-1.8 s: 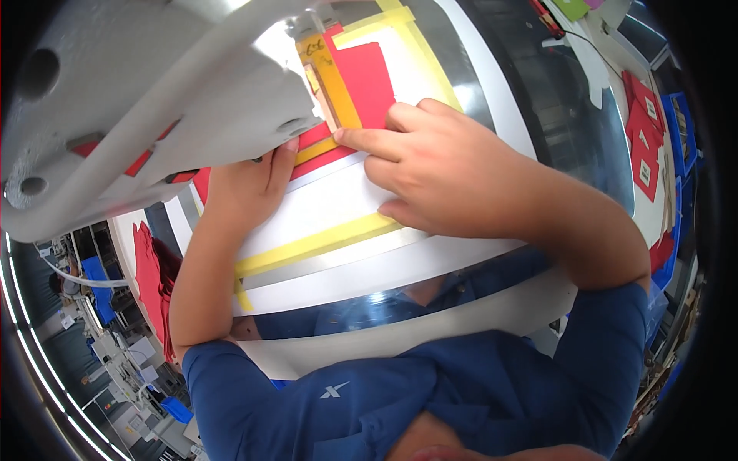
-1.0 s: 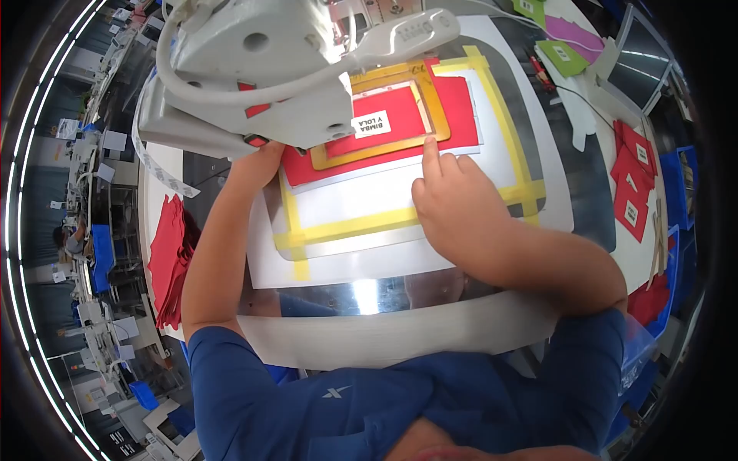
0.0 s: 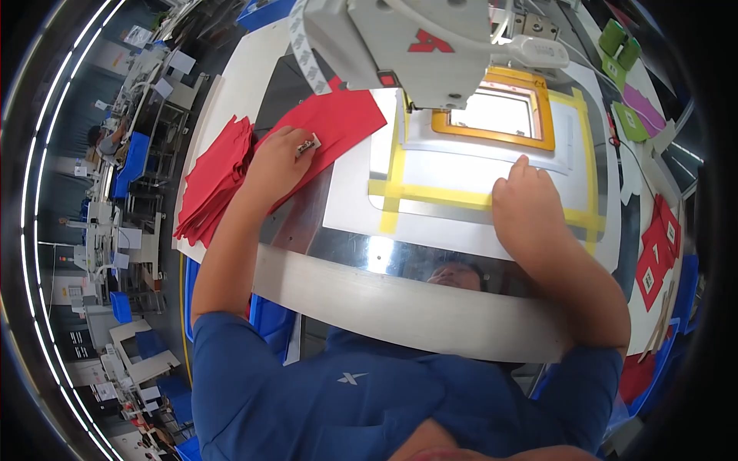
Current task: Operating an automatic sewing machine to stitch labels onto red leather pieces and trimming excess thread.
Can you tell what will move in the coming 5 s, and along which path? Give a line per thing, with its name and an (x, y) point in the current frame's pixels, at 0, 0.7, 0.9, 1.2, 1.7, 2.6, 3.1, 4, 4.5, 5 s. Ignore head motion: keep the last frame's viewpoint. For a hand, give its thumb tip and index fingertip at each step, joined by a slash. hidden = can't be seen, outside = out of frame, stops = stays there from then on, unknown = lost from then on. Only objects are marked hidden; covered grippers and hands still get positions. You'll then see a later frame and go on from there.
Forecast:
red leather panel with sewn label pocket: (317, 136) (220, 194) (175, 271) (189, 331) (231, 315) hidden hidden hidden hidden hidden
left hand: (307, 149)/(306, 138) (204, 180)/(209, 167) (164, 258)/(167, 248) (186, 321)/(189, 321) (198, 247)/(198, 239) (472, 218)/(491, 204) (468, 228)/(478, 198) (480, 249)/(499, 183) (482, 246)/(500, 179) (485, 241)/(505, 174)
right hand: (507, 202)/(509, 193) (521, 189)/(525, 192) (526, 182)/(533, 184) (532, 176)/(539, 175) (532, 203)/(539, 195) (629, 201)/(632, 208) (527, 215)/(536, 209) (531, 194)/(533, 183) (510, 207)/(524, 198) (523, 186)/(534, 182)

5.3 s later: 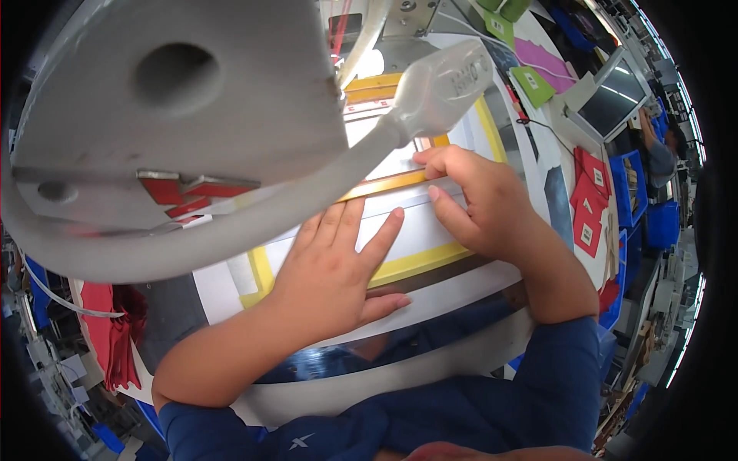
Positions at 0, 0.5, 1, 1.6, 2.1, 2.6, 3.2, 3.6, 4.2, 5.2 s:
large red leather panel: hidden hidden (95, 315) (86, 331) (105, 309) (118, 290) (185, 263) (196, 253) (238, 216) (194, 245)
left hand: (401, 300)/(398, 215) (401, 295)/(397, 215) (402, 288)/(381, 219) (129, 305)/(119, 289) (95, 323)/(94, 321) (171, 301)/(160, 279) (245, 320)/(238, 284) (240, 316)/(216, 279) (227, 285)/(186, 243) (217, 325)/(176, 294)
right hand: (435, 190)/(433, 172) (423, 190)/(424, 176) (374, 205)/(364, 188) (433, 241)/(431, 224) (408, 260)/(411, 241) (354, 305)/(356, 287) (320, 308)/(311, 285) (313, 298)/(314, 265) (358, 263)/(361, 220) (339, 179)/(372, 159)

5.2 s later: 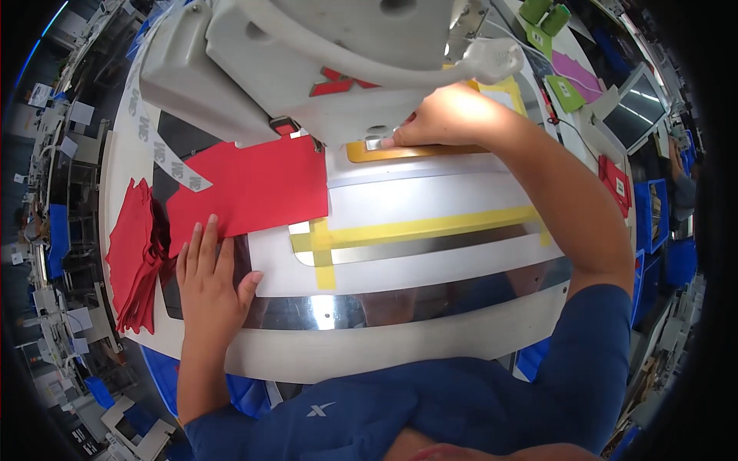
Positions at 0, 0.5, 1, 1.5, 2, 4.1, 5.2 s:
large red leather panel: (251, 188) (246, 196) (260, 190) (291, 165) (418, 127) (421, 133) (435, 129)
left hand: (255, 270)/(220, 236) (298, 282)/(263, 236) (295, 281)/(258, 232) (278, 254)/(238, 207) (340, 233)/(322, 179) (360, 245)/(337, 177) (400, 240)/(403, 184)
right hand: (397, 146)/(426, 135) (402, 161)/(416, 160) (368, 249)/(365, 233) (381, 226)/(389, 201) (495, 195)/(501, 180) (491, 222)/(505, 196) (592, 193)/(597, 193)

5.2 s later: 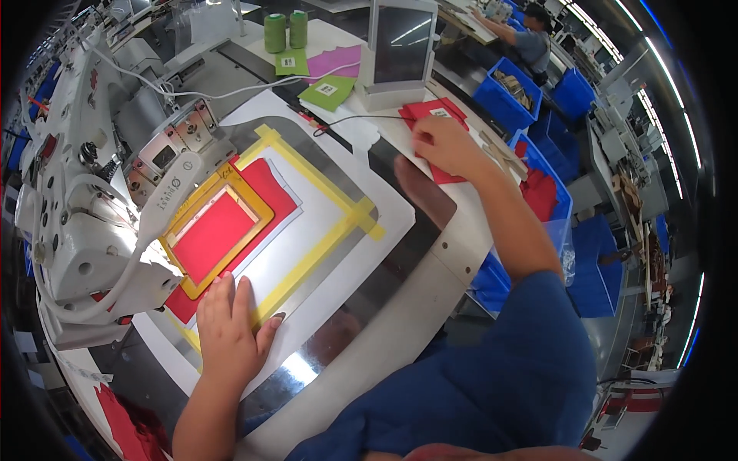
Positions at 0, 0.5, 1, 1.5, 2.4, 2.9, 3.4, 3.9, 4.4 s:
small red pocket piece with white label: (447, 169) (465, 170) (281, 289) (256, 311) (210, 254) (203, 250) (202, 254) stops
left hand: (273, 322)/(240, 283) (277, 320)/(246, 282) (253, 330)/(243, 301) (223, 310)/(225, 323) (238, 314)/(224, 299) (237, 319)/(200, 285) (233, 320)/(197, 287) stops
right hand: (413, 148)/(418, 142) (469, 171)/(474, 170) (301, 272)/(302, 263) (273, 299)/(265, 290) (223, 227)/(216, 228) (215, 231)/(201, 236) (220, 237)/(206, 239) (217, 244)/(201, 247) (207, 240)/(186, 245)

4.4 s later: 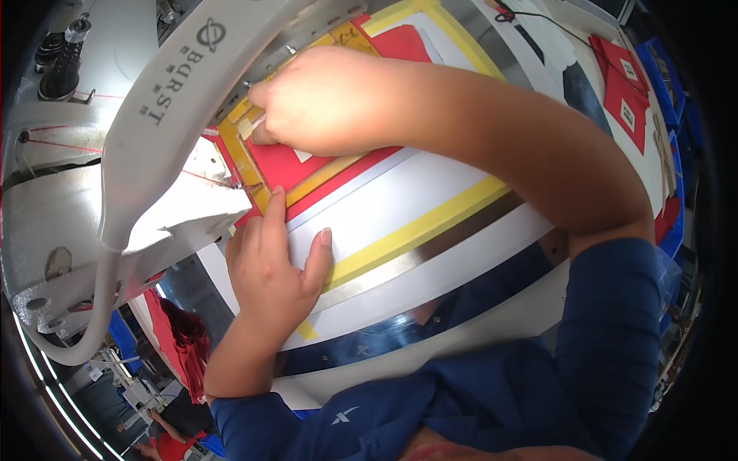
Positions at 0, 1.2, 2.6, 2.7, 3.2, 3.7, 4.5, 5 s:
small red pocket piece with white label: (291, 159) (331, 148) hidden hidden (327, 177) (336, 184) (339, 173) (354, 166)
left hand: (316, 236)/(280, 189) (415, 241)/(367, 166) (406, 240)/(367, 161) (408, 247)/(373, 167) (418, 289)/(401, 214) (417, 305)/(403, 230) (385, 256)/(355, 189) (347, 192)/(335, 176)
right hand: (298, 129)/(266, 133) (310, 115)/(273, 122) (308, 109)/(301, 100) (312, 114)/(301, 103) (348, 154)/(309, 146) (353, 168)/(317, 158) (413, 150)/(399, 128) (391, 128)/(390, 100)

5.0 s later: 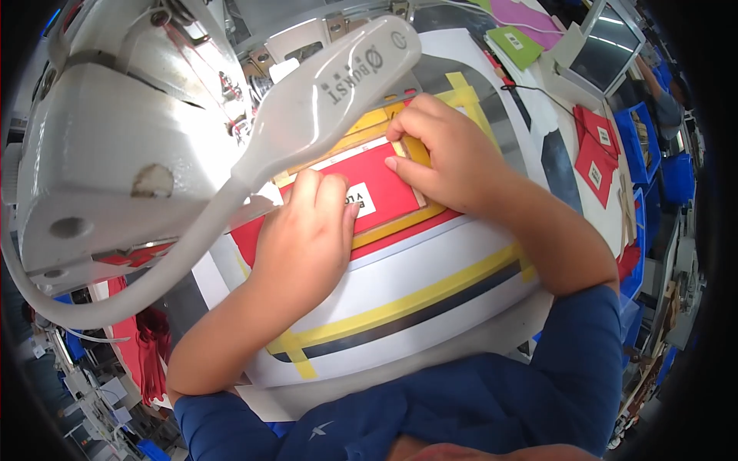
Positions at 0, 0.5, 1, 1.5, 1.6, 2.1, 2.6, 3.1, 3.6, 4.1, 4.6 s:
small red pocket piece with white label: (360, 190) (360, 190) (363, 189) (382, 187) (381, 187) (380, 187) (376, 184) (341, 185) (357, 194) (364, 200) (369, 209)
left hand: (348, 212)/(341, 196) (343, 203)/(339, 201) (353, 209)/(349, 191) (384, 210)/(377, 156) (383, 210)/(377, 154) (384, 208)/(383, 154) (376, 202)/(377, 157) (374, 242)/(362, 187) (367, 264)/(336, 201) (367, 267)/(338, 203) (361, 273)/(336, 209)
right hand: (397, 163)/(401, 139) (388, 172)/(383, 150) (392, 153)/(402, 160) (399, 143)/(405, 139) (396, 138)/(405, 136) (397, 138)/(404, 140) (416, 213)/(403, 170) (412, 209)/(398, 158) (413, 192)/(400, 146) (415, 192)/(404, 150) (408, 196)/(397, 153)

